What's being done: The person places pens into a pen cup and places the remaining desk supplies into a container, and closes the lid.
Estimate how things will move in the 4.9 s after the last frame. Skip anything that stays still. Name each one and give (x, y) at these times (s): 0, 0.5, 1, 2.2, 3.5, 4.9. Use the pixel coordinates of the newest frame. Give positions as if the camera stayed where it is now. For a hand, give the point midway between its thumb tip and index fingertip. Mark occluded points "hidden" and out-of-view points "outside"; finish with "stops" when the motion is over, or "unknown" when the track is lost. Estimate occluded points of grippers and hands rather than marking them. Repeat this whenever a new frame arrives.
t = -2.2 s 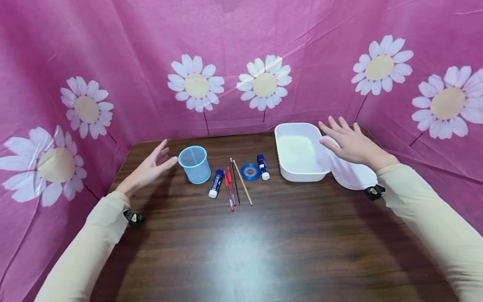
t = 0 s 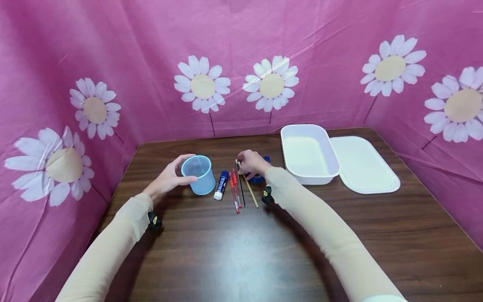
yellow pencil: (248, 185) (250, 180) (250, 178) (212, 162) (202, 159) (197, 162)
right hand: (243, 165) (243, 164) (239, 162) (223, 134) (203, 141) (209, 144)

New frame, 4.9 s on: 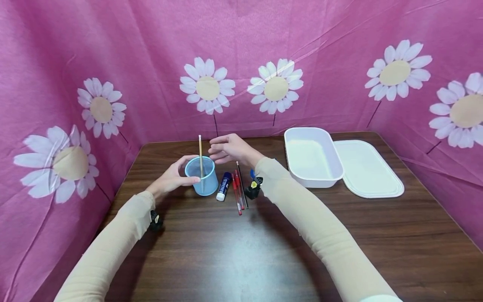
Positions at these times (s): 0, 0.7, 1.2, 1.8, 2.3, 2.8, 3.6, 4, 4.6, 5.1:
black pencil: (243, 185) (243, 185) (243, 186) (243, 185) (243, 185) (241, 182) (223, 173) (207, 173) (204, 152) (206, 152)
right hand: (214, 145) (238, 158) (241, 171) (243, 178) (243, 178) (239, 171) (225, 160) (212, 157) (211, 136) (209, 138)

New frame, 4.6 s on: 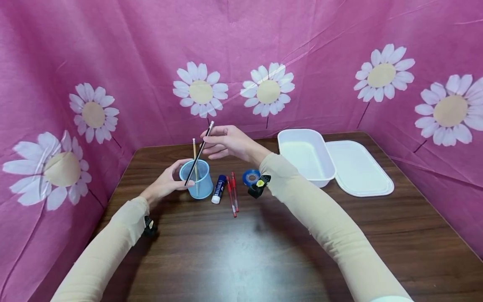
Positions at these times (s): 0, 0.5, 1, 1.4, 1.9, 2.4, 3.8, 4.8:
black pencil: (198, 154) (200, 154) (201, 163) stops
red pen: (235, 192) (235, 192) (235, 192) (235, 192) (235, 192) (235, 192) (236, 189) (204, 162)
right hand: (205, 138) (203, 140) (201, 151) (204, 149) (208, 150) (230, 169) (229, 173) (210, 140)

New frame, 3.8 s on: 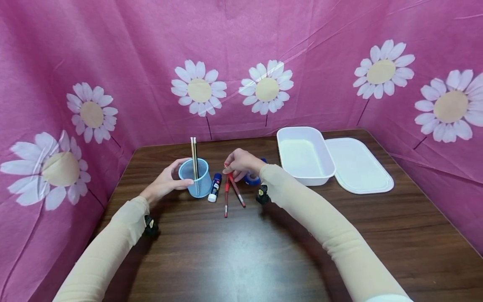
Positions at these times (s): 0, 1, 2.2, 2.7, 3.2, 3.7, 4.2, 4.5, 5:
red pen: (235, 188) (202, 161) (199, 168) stops
red pen: (226, 197) (226, 197) (226, 197) (226, 197) (228, 197) (236, 197) (232, 197) (226, 196) (205, 181)
right hand: (228, 172) (208, 139) (209, 151) (219, 159) (228, 177) (229, 181) (224, 180) (219, 178) (207, 162)

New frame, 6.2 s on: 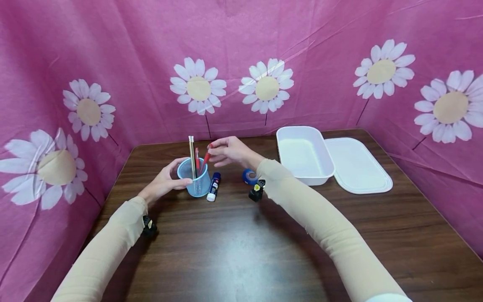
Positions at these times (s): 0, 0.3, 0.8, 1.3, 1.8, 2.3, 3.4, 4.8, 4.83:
blue glue stick with white base: (214, 186) (214, 186) (214, 186) (214, 186) (214, 186) (215, 188) (239, 180) (266, 167) (268, 166)
left hand: (194, 171) (194, 170) (193, 171) (185, 161) (200, 193) (213, 202) (245, 181) (274, 163) (276, 163)
right hand: (211, 150) (211, 150) (215, 148) (247, 142) (310, 145) (327, 156) (327, 157) (333, 161) (334, 161)

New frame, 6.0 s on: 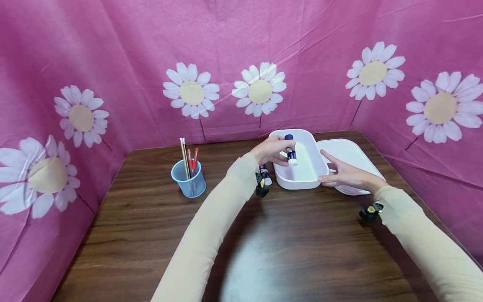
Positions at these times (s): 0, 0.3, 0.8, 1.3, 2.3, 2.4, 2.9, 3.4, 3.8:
blue glue stick with white base: (291, 149) (297, 149) (303, 144) (309, 153) (309, 163) stops
left hand: (299, 148) (306, 146) (312, 142) (317, 151) (313, 161) (314, 160) (305, 145) (276, 147) (255, 160)

